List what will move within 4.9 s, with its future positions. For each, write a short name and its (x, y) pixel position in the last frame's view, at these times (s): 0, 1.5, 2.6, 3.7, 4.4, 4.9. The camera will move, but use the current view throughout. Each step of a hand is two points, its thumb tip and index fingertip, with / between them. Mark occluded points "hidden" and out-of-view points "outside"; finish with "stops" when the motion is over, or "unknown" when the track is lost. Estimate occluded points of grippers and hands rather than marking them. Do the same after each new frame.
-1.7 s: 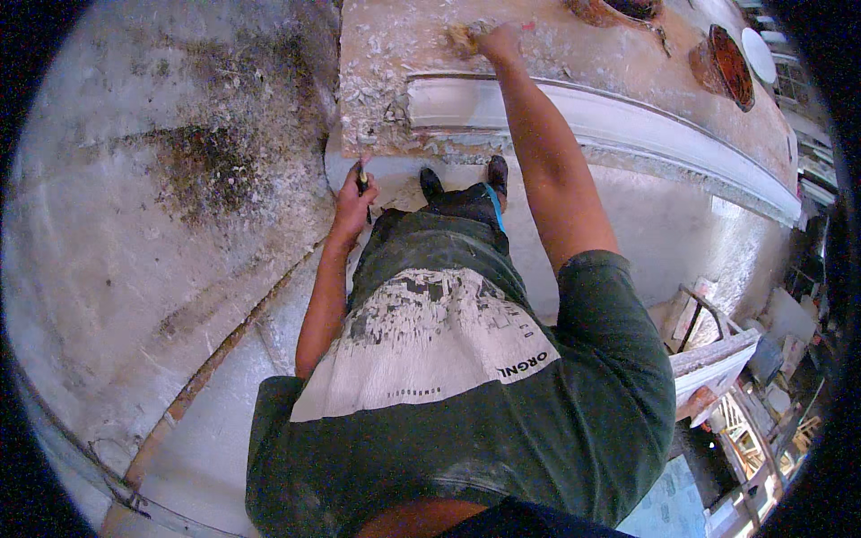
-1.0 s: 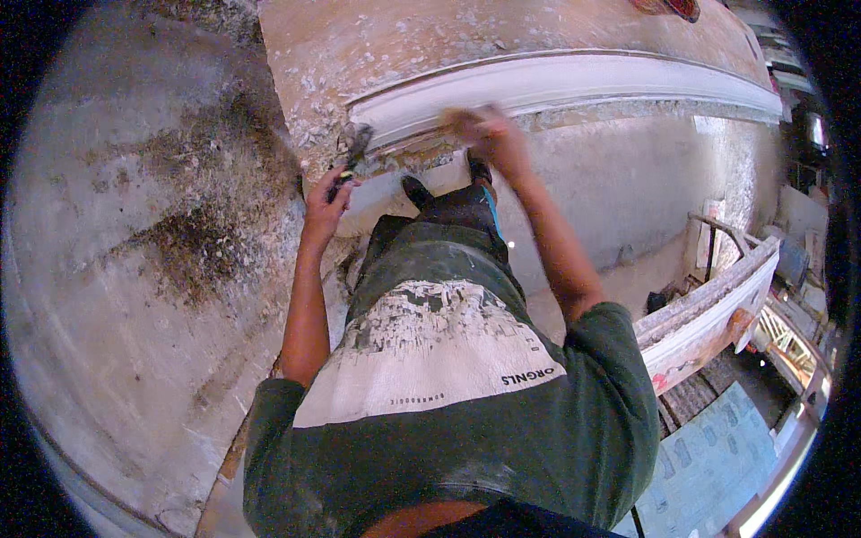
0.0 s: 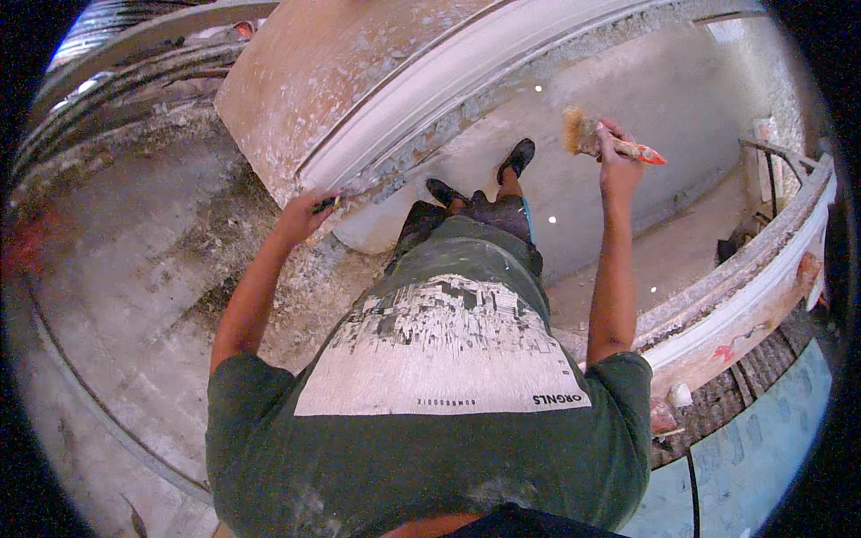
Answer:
paintbrush with red-tipped handle: (608, 143) (552, 226) (613, 176) (637, 187) (678, 186) (731, 139)
metal putty scraper with black and yellow handle: (339, 202) (376, 156) (345, 183) (493, 73) (525, 48) (613, 6)
left hand: (337, 209)/(342, 192) (375, 168)/(376, 152) (344, 198)/(343, 189) (486, 83)/(490, 67) (515, 59)/(519, 44) (613, 11)/(607, 4)
right hand: (598, 128)/(601, 122) (550, 211)/(555, 203) (614, 163)/(614, 159) (639, 174)/(639, 171) (682, 176)/(683, 173) (733, 130)/(733, 129)

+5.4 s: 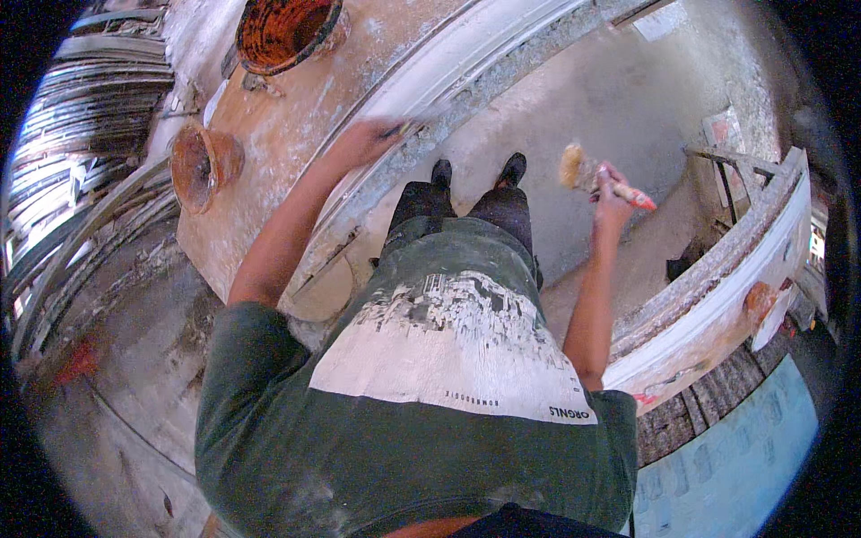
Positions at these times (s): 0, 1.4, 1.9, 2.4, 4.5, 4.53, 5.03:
paintbrush with red-tipped handle: (603, 180) (371, 202) (601, 40) (646, 190) (670, 99) (670, 96) (701, 60)
metal putty scraper with black and yellow handle: (409, 125) (316, 236) (425, 113) (441, 90) (519, 46) (522, 45) outside
left hand: (398, 139)/(403, 122) (313, 254)/(314, 240) (416, 135)/(413, 124) (434, 110)/(429, 101) (514, 53)/(511, 46) (514, 53)/(511, 45) outside
right hand: (603, 170)/(604, 166) (382, 202)/(374, 193) (593, 36)/(597, 33) (649, 187)/(653, 182) (672, 100)/(672, 96) (672, 97)/(673, 93) (700, 59)/(699, 56)

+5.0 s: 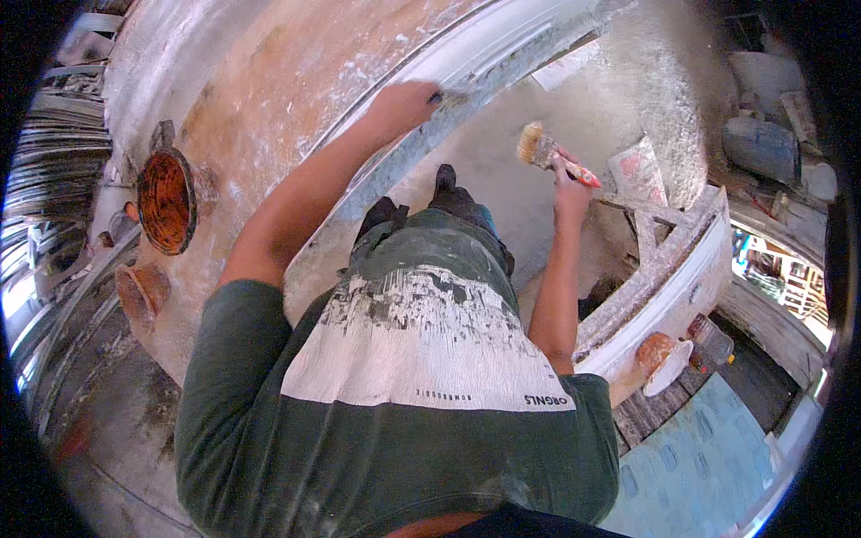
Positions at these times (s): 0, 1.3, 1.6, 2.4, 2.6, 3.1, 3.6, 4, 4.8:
paintbrush with red-tipped handle: (557, 157) (380, 159) (558, 75) (602, 139) (587, 126) (508, 138) (552, 131) (558, 147) (566, 131)
metal putty scraper with black and yellow handle: (447, 97) (279, 249) (333, 198) (417, 116) (378, 155) (416, 113) (512, 39) (436, 105) (518, 36)
left hand: (434, 108)/(428, 101) (280, 271)/(279, 257) (331, 221)/(325, 205) (409, 143)/(398, 129) (383, 173)/(372, 160) (416, 133)/(405, 125) (503, 55)/(493, 51) (441, 107)/(440, 96) (517, 50)/(503, 55)
right hand: (554, 158)/(556, 151) (396, 159)/(385, 156) (555, 78)/(557, 72) (605, 139)/(606, 134) (592, 126)/(592, 122) (514, 139)/(511, 133) (551, 133)/(550, 128) (560, 150)/(560, 146) (571, 136)/(571, 132)

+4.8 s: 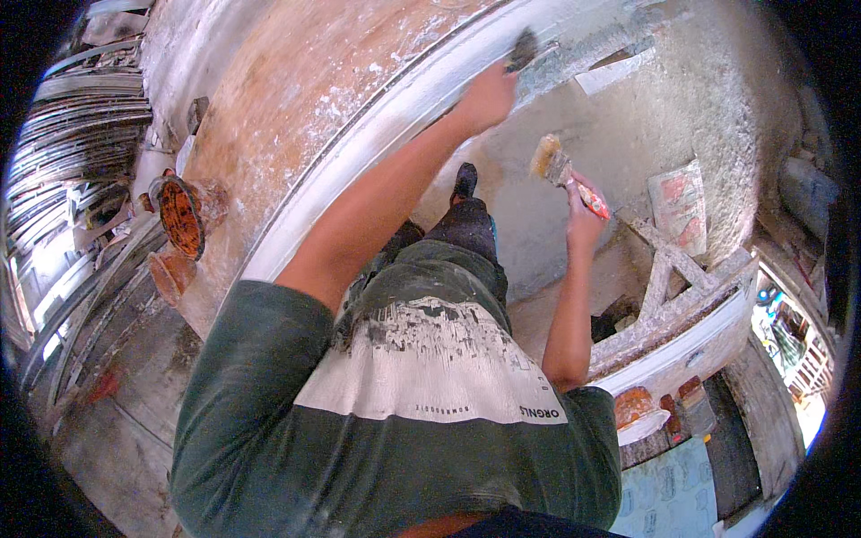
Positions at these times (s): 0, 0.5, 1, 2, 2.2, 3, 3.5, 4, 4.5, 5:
paintbrush with red-tipped handle: (568, 176) (568, 190) (352, 173) (441, 149) (442, 169) (349, 183) (578, 37) (644, 8) outside outside
metal putty scraper with black and yellow handle: (519, 56) (548, 39) (260, 205) (321, 164) (276, 216) (395, 72) outside (429, 26) outside (590, 1)
left hand: (513, 77)/(501, 78) (550, 71)/(543, 80) (264, 229)/(264, 215) (315, 185)/(316, 170) (272, 232)/(272, 218) (389, 88)/(391, 82) (478, 4)/(472, 5) (422, 41)/(424, 45) outside (589, 16)/(582, 16)
right hand: (571, 183)/(574, 178) (566, 190)/(569, 184) (354, 182)/(347, 170) (445, 150)/(453, 136) (442, 171)/(450, 159) (340, 190)/(341, 184) (568, 44)/(567, 38) (629, 12)/(622, 4) outside (687, 7)/(682, 1)

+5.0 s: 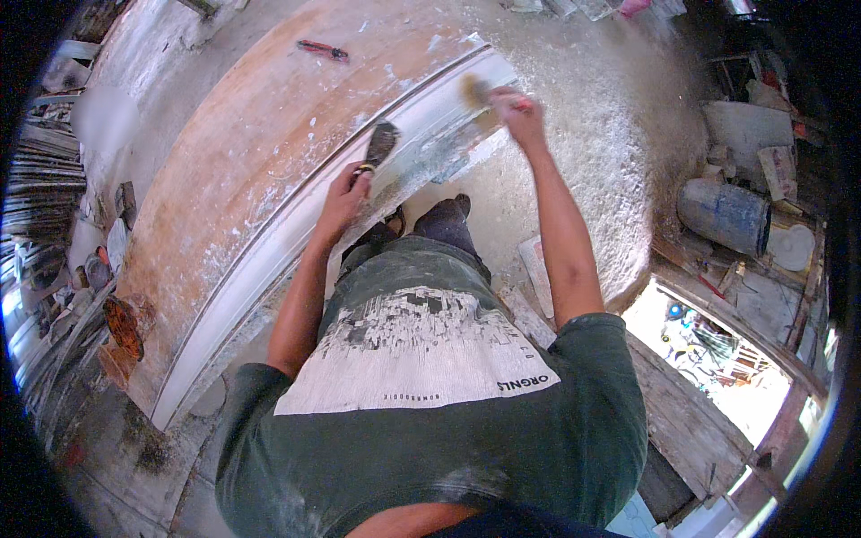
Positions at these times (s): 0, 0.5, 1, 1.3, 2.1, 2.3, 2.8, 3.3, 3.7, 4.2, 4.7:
paintbrush with red-tipped handle: (495, 98) (576, 134) (588, 126) (586, 122) (581, 115) (597, 135) (602, 147) (579, 92) (501, 48) (428, 32) (428, 32)
metal putty scraper with black and yellow handle: (375, 153) (421, 143) (443, 126) (445, 123) (466, 114) (492, 98) (477, 105) (499, 84) (446, 82) (471, 82) (501, 82)
left hand: (368, 176)/(369, 169) (418, 160)/(410, 148) (434, 144)/(427, 135) (432, 148)/(424, 137) (464, 125)/(455, 119) (485, 118)/(477, 111) (471, 116)/(460, 110) (496, 100)/(486, 98) (455, 96)/(460, 91) (470, 97)/(460, 90) (472, 213)/(464, 208)
right hand: (497, 107)/(494, 99) (579, 134)/(579, 131) (594, 125)/(594, 122) (590, 125)/(591, 123) (587, 116)/(587, 112) (602, 135)/(602, 132) (605, 147)/(605, 144) (585, 93)/(584, 90) (508, 48)/(502, 44) (477, 85)/(454, 74) (517, 68)/(500, 76)

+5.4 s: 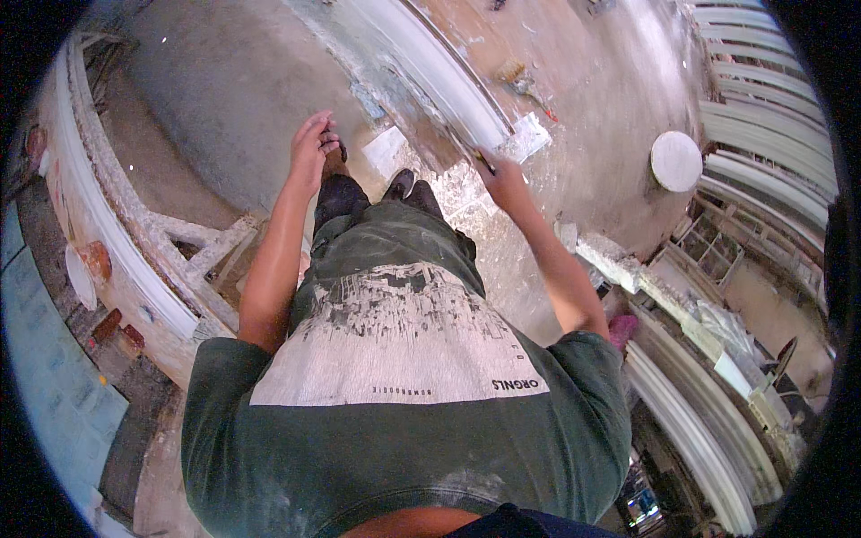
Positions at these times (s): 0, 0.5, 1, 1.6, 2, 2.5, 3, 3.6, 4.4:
metal putty scraper with black and yellow handle: (476, 155) (470, 137) (433, 102) (427, 87) (381, 40) (388, 37) (367, 34) (385, 49) (380, 35)
left hand: (323, 120)/(330, 115) (315, 126)/(323, 123) (300, 137)/(308, 132) (279, 142)/(287, 136) (300, 117)/(310, 114) (331, 78)/(342, 78) (344, 45)/(349, 44) (324, 44)/(317, 44) (255, 69)/(255, 70)
right hand: (479, 162)/(476, 146) (474, 158)/(474, 149) (451, 119)/(444, 102) (429, 103)/(430, 91) (386, 59)/(399, 48) (392, 56)/(408, 48) (370, 51)/(386, 47) (381, 59)/(393, 55) (377, 49)/(390, 44)

